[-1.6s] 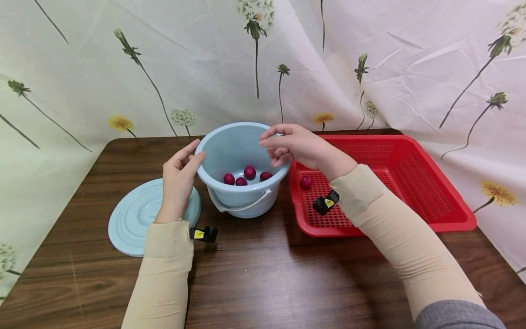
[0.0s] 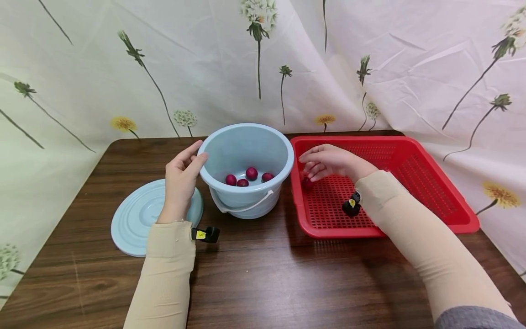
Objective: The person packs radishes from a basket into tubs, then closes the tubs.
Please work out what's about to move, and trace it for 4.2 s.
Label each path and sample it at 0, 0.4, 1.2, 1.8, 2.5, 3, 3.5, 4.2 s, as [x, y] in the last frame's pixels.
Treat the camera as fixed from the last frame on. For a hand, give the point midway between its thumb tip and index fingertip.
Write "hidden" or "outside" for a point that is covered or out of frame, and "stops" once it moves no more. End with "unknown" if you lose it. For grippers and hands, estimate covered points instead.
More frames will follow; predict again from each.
red radish: [307, 184] [307, 184] [308, 184] [308, 180] [307, 157] [304, 145] [294, 140] [279, 144]
right hand: [290, 160] [292, 171] [295, 183] [295, 176] [295, 155] [291, 140] [280, 137] [267, 142]

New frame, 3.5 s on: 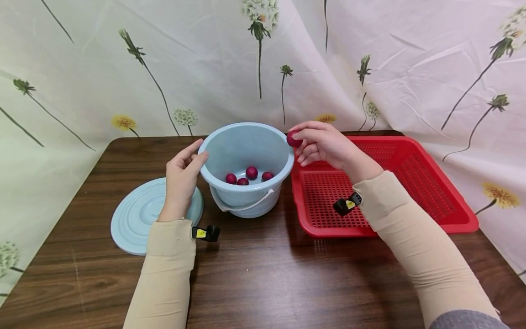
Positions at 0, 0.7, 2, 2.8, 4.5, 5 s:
red radish: [294, 138] [279, 141] hidden [239, 172] stops
right hand: [281, 135] [268, 139] [267, 145] [270, 144] [188, 184] [162, 206]

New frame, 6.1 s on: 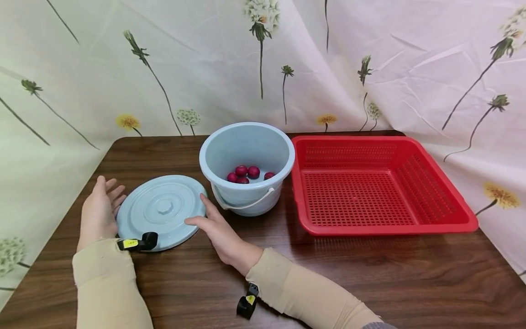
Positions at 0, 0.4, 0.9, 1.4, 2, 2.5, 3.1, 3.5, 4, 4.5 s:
light blue round lid: [164, 209] [165, 205] [162, 201] [155, 190] [149, 182] [157, 172] [180, 162] [194, 157] [219, 153] [239, 151]
left hand: [102, 176] [101, 171] [96, 169] [84, 162] [68, 157] [76, 149] [107, 143] [131, 141] [154, 140] [176, 143]
right hand: [184, 204] [187, 199] [183, 198] [175, 198] [167, 203] [176, 191] [198, 173] [214, 162] [246, 149] [275, 139]

